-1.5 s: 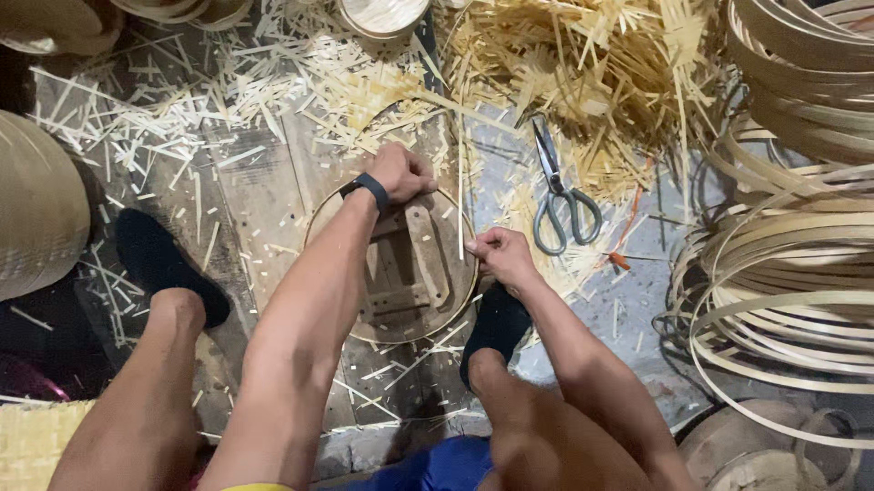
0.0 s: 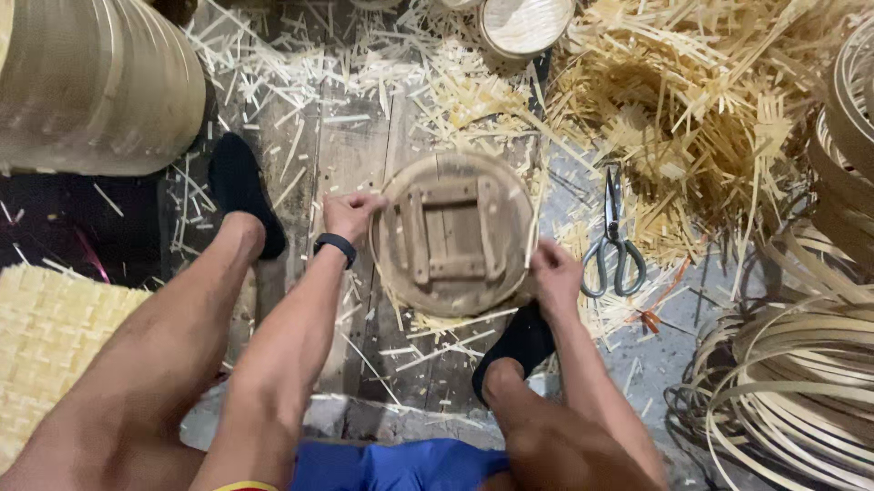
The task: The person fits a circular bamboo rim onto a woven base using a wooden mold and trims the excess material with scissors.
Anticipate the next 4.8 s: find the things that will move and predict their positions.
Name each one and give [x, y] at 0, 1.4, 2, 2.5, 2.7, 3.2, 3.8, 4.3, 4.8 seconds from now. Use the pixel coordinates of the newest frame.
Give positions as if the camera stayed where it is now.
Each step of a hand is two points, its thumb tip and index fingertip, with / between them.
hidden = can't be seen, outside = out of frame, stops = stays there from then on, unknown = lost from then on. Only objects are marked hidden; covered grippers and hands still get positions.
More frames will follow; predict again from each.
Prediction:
round wooden mold: [452, 235] [573, 242] [517, 255] [492, 243] [481, 238] [449, 223] stops
round woven bamboo tray: [452, 237] [531, 218] [415, 162] [461, 215] [452, 212] [355, 8] outside outside outside
left hand: [382, 206]/[374, 206] [492, 281]/[476, 224] [319, 121]/[327, 140] [424, 152]/[408, 138] [526, 270]/[528, 233] [330, 153]/[334, 151] [44, 110]/[42, 89] [39, 111]/[36, 79] [124, 282]/[69, 273]
right hand: [529, 253]/[534, 243] [542, 237]/[535, 207] [555, 262]/[518, 250] [529, 298]/[533, 303] [533, 290]/[535, 294] [547, 280]/[547, 274] [550, 267]/[550, 262] [548, 258]/[548, 253] [551, 257]/[551, 256]

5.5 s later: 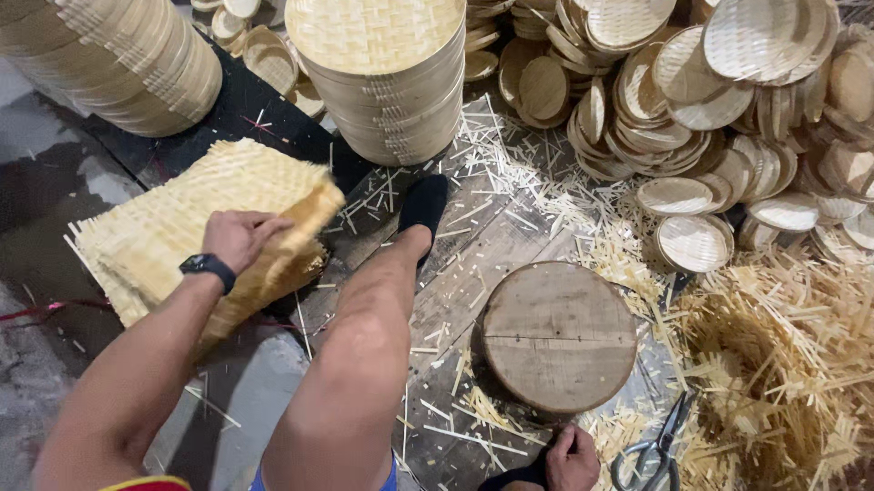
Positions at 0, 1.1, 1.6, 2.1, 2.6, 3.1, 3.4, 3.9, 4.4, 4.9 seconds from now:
square woven bamboo mat: [212, 232] [560, 331] [548, 329] [601, 371] [556, 326] [567, 332] [570, 343] [562, 339] [570, 346] [571, 348]
orange plastic string: outside outside outside outside outside outside outside outside outside [695, 480]
left hand: [280, 222]/[267, 221] [511, 325]/[494, 321] [482, 291]/[477, 280] [555, 419]/[562, 413] [488, 294]/[483, 278] [521, 376]/[551, 329] [518, 398]/[553, 336] [515, 401]/[545, 335] [558, 387]/[553, 338] [736, 382]/[770, 373]
right hand: [568, 426]/[570, 423] [585, 397]/[586, 400] [569, 376]/[607, 371] [531, 375]/[555, 354] [523, 369]/[549, 343] [596, 402]/[621, 384] outside outside outside outside

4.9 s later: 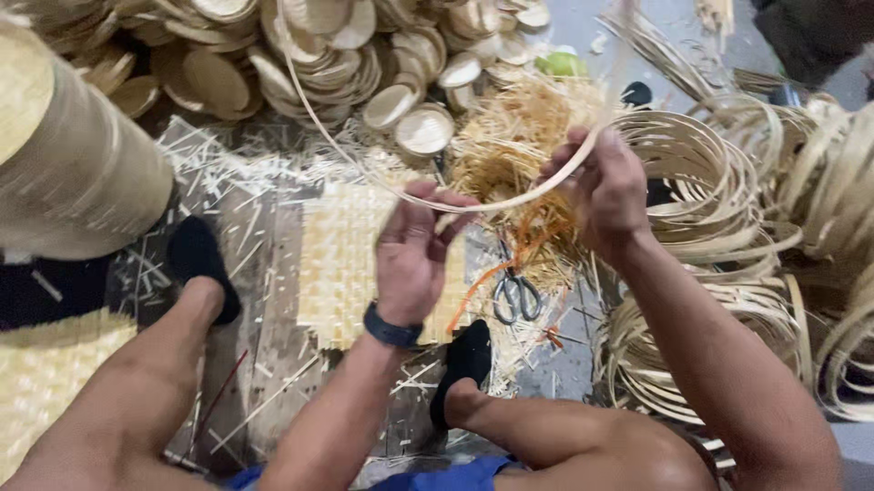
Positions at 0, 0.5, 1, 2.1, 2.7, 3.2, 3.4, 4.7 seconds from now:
bamboo rim hoop: [457, 89] [437, 304] [458, 320] [386, 255] [374, 227] [358, 249] [358, 268] [364, 274]
left hand: [417, 209]/[432, 184] [360, 206]/[393, 273] [344, 200]/[362, 269] [286, 191]/[288, 219] [254, 209]/[274, 236] [261, 250]/[264, 253] [279, 270]/[275, 269] [292, 292]/[286, 288]
right hand: [622, 123]/[594, 130] [390, 262]/[433, 223] [371, 256]/[423, 237] [477, 180]/[480, 209] [483, 188]/[477, 222] [438, 245]/[437, 234] [434, 265]/[435, 246] [436, 268]/[438, 268]

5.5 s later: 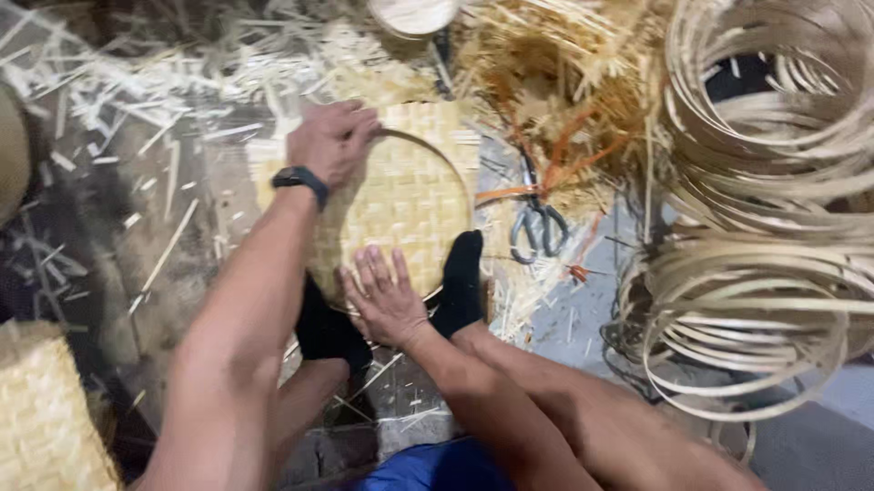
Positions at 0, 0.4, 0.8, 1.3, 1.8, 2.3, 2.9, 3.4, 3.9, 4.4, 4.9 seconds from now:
round wooden mold: hidden hidden hidden hidden hidden hidden hidden hidden [368, 235] [353, 245] [364, 242]
square woven bamboo mat: [382, 211] [384, 206] [387, 209] [388, 216] [375, 237] [387, 228] [381, 233] [370, 229] [367, 231] [351, 245] [363, 244]
bamboo rim hoop: [386, 218] [386, 209] [390, 213] [390, 220] [381, 240] [387, 231] [381, 236] [370, 231] [368, 238] [353, 245] [364, 242]
orange plastic string: [544, 177] [544, 177] [544, 177] [544, 177] [544, 177] [544, 177] [544, 177] [544, 177] [544, 177] [531, 179] outside
left hand: [375, 127]/[375, 115] [377, 111]/[372, 121] [382, 104]/[360, 128] [376, 106]/[362, 119] [287, 181]/[298, 208] [287, 176]/[301, 210] [276, 193]/[253, 196] [264, 205]/[278, 219] [222, 197]/[253, 195] [301, 235]/[254, 216] [386, 253]/[321, 220]
right hand: [353, 313]/[342, 268] [400, 123]/[401, 113] [432, 113]/[430, 117] [449, 133]/[463, 137] [300, 157]/[348, 168] [333, 296]/[326, 248] [434, 288]/[423, 246] [478, 248]/[478, 237] [505, 209]/[482, 203] [504, 220]/[510, 194] [699, 19]/[712, 13]

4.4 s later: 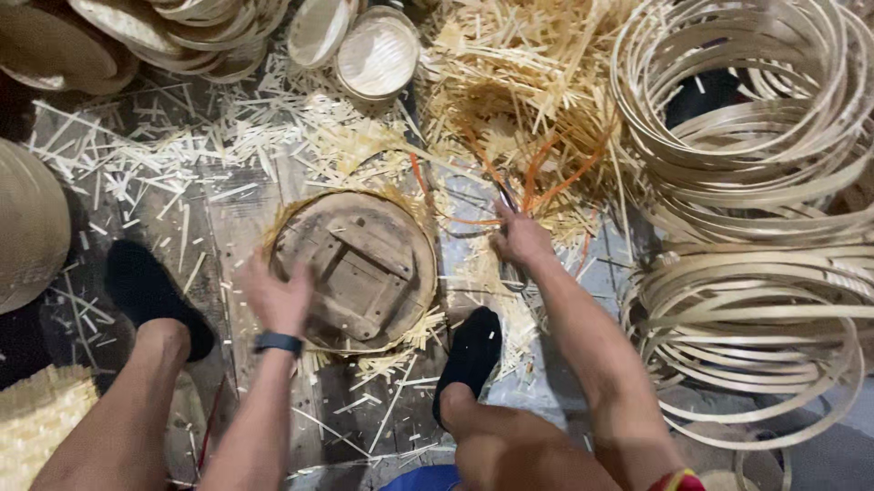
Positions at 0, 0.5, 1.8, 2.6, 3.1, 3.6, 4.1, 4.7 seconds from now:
large metal scissors: [511, 210] [511, 210] [435, 213] [438, 217] [434, 226] [427, 221] stops
orange plastic string: [519, 198] [627, 14] [532, 102] stops
left hand: [303, 265]/[261, 251] [377, 277]/[316, 250] [398, 279]/[361, 228] [388, 307]/[386, 246] [419, 267]/[355, 247] [414, 292]/[367, 248] [398, 312]/[372, 255] [367, 319]/[378, 267]
right hand: [497, 240]/[503, 213] [643, 34]/[658, 26] [454, 234]/[469, 213] [447, 233]/[468, 209] [444, 243]/[468, 224] [446, 239]/[463, 215] [436, 233]/[452, 209] [454, 236]/[464, 226]

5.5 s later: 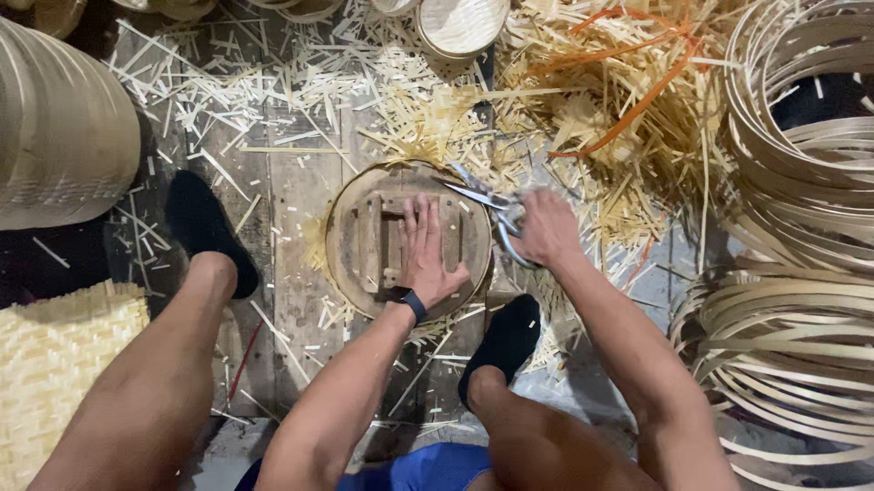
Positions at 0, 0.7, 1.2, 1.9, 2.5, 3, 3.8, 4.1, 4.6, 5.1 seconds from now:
large metal scissors: [497, 205] [508, 204] [510, 210] [507, 203] [493, 193] [492, 198] [506, 213] [512, 235] [506, 212] [507, 204]
left hand: [461, 264]/[430, 199] [444, 287]/[447, 218] [430, 295]/[444, 231] [464, 267]/[432, 225] [453, 290]/[441, 238] [437, 309]/[447, 253] [457, 273]/[432, 240] [484, 254]/[408, 206] [476, 258]/[417, 207] [473, 271]/[429, 208]
right hand: [505, 227]/[533, 208] [519, 221]/[534, 217] [521, 220]/[534, 212] [531, 226]/[541, 204] [508, 214]/[528, 196] [524, 220]/[535, 204] [526, 229]/[539, 220] [530, 259]/[545, 250] [515, 237]/[543, 224] [517, 226]/[542, 207]

